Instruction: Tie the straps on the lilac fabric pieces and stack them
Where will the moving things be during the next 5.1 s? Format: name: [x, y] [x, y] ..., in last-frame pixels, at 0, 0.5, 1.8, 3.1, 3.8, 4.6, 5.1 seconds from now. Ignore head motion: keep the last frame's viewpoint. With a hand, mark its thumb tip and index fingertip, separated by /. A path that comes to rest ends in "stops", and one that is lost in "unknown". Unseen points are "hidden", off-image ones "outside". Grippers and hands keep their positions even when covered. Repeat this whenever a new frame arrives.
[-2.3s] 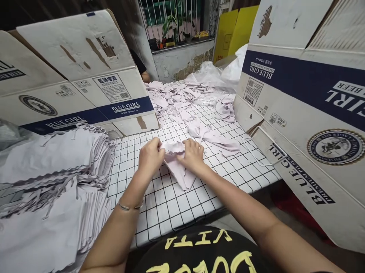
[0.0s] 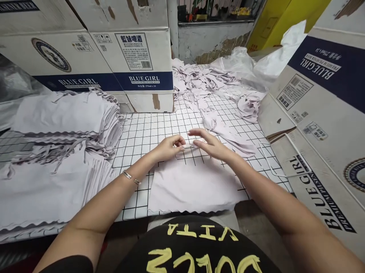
lilac fabric piece with straps: [194, 186] [188, 189] [187, 195] [190, 189] [195, 189] stops
left hand: [184, 148]/[184, 146] [169, 153]/[166, 159] [178, 152]/[175, 159] [161, 149]/[166, 152] [141, 156]/[159, 156] [138, 154]/[163, 156] [130, 156]/[148, 157]
right hand: [193, 148]/[188, 140] [194, 169]/[193, 175] [176, 169]/[179, 166] [190, 170]/[191, 173] [153, 183]/[149, 176] [151, 187]/[153, 185] [173, 166]/[172, 165]

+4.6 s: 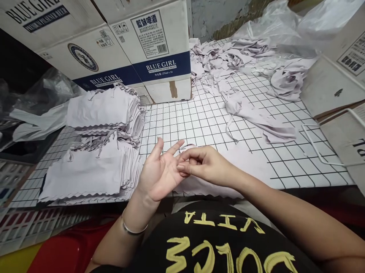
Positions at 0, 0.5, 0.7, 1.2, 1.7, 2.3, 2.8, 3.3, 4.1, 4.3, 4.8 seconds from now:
lilac fabric piece with straps: [224, 171] [224, 171] [224, 171] [224, 171] [224, 171] [224, 171] [218, 174] [218, 169] [216, 173] [215, 174] [213, 177]
left hand: [162, 139]/[185, 140] [155, 141]/[171, 141] [164, 154]/[166, 156] [173, 185]/[165, 164] [118, 191]/[149, 183] [154, 178]/[153, 191] [197, 183]/[197, 182] [197, 182]/[196, 184] [197, 165]/[197, 155] [198, 163]/[196, 161] [200, 164]/[199, 165]
right hand: [177, 168]/[178, 167] [197, 149]/[196, 149] [193, 162]/[191, 154] [219, 156]/[219, 149] [221, 158]/[222, 150] [225, 153]/[227, 153] [198, 152]/[203, 151] [195, 104]/[195, 105] [196, 113]/[197, 111] [205, 132]/[207, 130] [204, 157]/[209, 151]

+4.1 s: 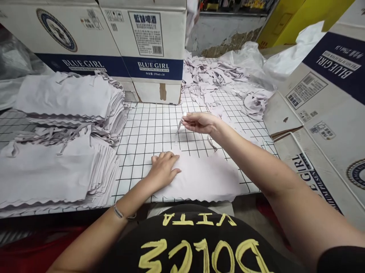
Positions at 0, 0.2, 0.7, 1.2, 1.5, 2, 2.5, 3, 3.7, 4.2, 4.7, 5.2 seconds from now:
lilac fabric piece with straps: [198, 177] [197, 179] [195, 182] [193, 182] [194, 182] [196, 185] [196, 185] [196, 185] [196, 185] [196, 185] [193, 179] [196, 177]
left hand: [179, 169]/[180, 159] [180, 168]/[179, 166] [182, 168]/[181, 170] [183, 169]/[181, 172] [183, 170]/[181, 173] [142, 143]/[171, 134] [195, 182]/[197, 153] [186, 179]/[197, 166] [186, 198]/[204, 188] [194, 195]/[203, 184] [220, 133]/[213, 131] [229, 105]/[232, 102]
right hand: [184, 119]/[185, 117] [190, 138]/[192, 137] [187, 162]/[192, 156] [187, 167]/[189, 164] [184, 168]/[187, 165] [201, 135]/[183, 137] [210, 130]/[185, 131] [195, 155]/[186, 153] [189, 159]/[186, 174] [192, 154]/[199, 166] [204, 181]/[204, 177] [205, 182]/[205, 178]

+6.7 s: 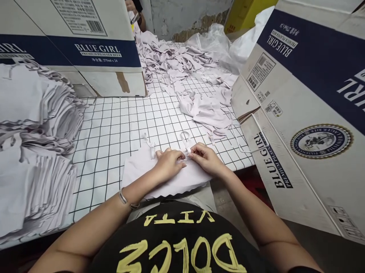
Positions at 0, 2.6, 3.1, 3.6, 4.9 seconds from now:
lilac fabric piece with straps: [167, 173] outside outside outside outside
lilac fabric piece with straps: [209, 112] hidden hidden [196, 106] [193, 123]
left hand: [186, 164]/[185, 161] outside unknown
right hand: [190, 154]/[192, 156] [2, 206]/[8, 202] outside [195, 91]/[199, 89] [208, 114]/[217, 109]

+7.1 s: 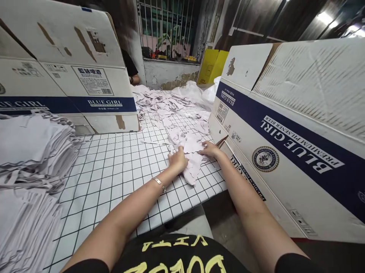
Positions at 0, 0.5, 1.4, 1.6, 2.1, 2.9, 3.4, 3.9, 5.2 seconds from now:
lilac fabric piece with straps: [191, 155] [170, 136] [155, 186] [161, 185] [155, 193] [157, 192] [148, 193] [154, 192] [157, 195]
left hand: [188, 157]/[185, 150] [138, 127]/[139, 124] [115, 225]/[124, 223] [120, 220]/[129, 213] [129, 164]/[124, 167] [145, 200]/[145, 186] [133, 170]/[139, 173] [136, 166]/[139, 170] [147, 187]/[145, 191]
right hand: [199, 154]/[202, 146] [201, 129]/[202, 126] [194, 186]/[190, 186] [200, 185]/[201, 186] [174, 182]/[175, 180] [128, 140]/[129, 140] [149, 213]/[134, 194] [139, 211]/[141, 213] [146, 184]/[148, 178]

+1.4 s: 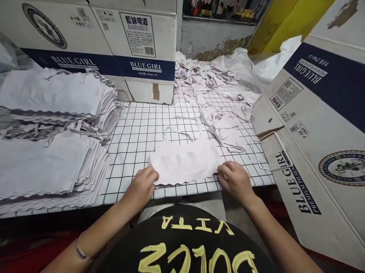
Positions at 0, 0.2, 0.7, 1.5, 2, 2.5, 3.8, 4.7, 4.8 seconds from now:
lilac fabric piece with straps: [185, 162] [191, 162] [185, 168] [186, 167] [183, 166] [188, 167] [186, 170] stops
left hand: [149, 183]/[156, 184] [153, 181]/[161, 178] [163, 135]/[158, 137] [174, 172]/[174, 159] [168, 142]/[174, 146] [172, 138]/[174, 143] [177, 161]/[174, 163] [176, 160]/[171, 164] [176, 158]/[170, 163]
right hand: [225, 173]/[220, 171] [232, 173]/[233, 175] [207, 163]/[208, 161] [163, 111]/[165, 111] [186, 185]/[171, 164] [174, 180]/[173, 181] [177, 157]/[180, 152] [174, 158]/[180, 153] [172, 155]/[178, 152]

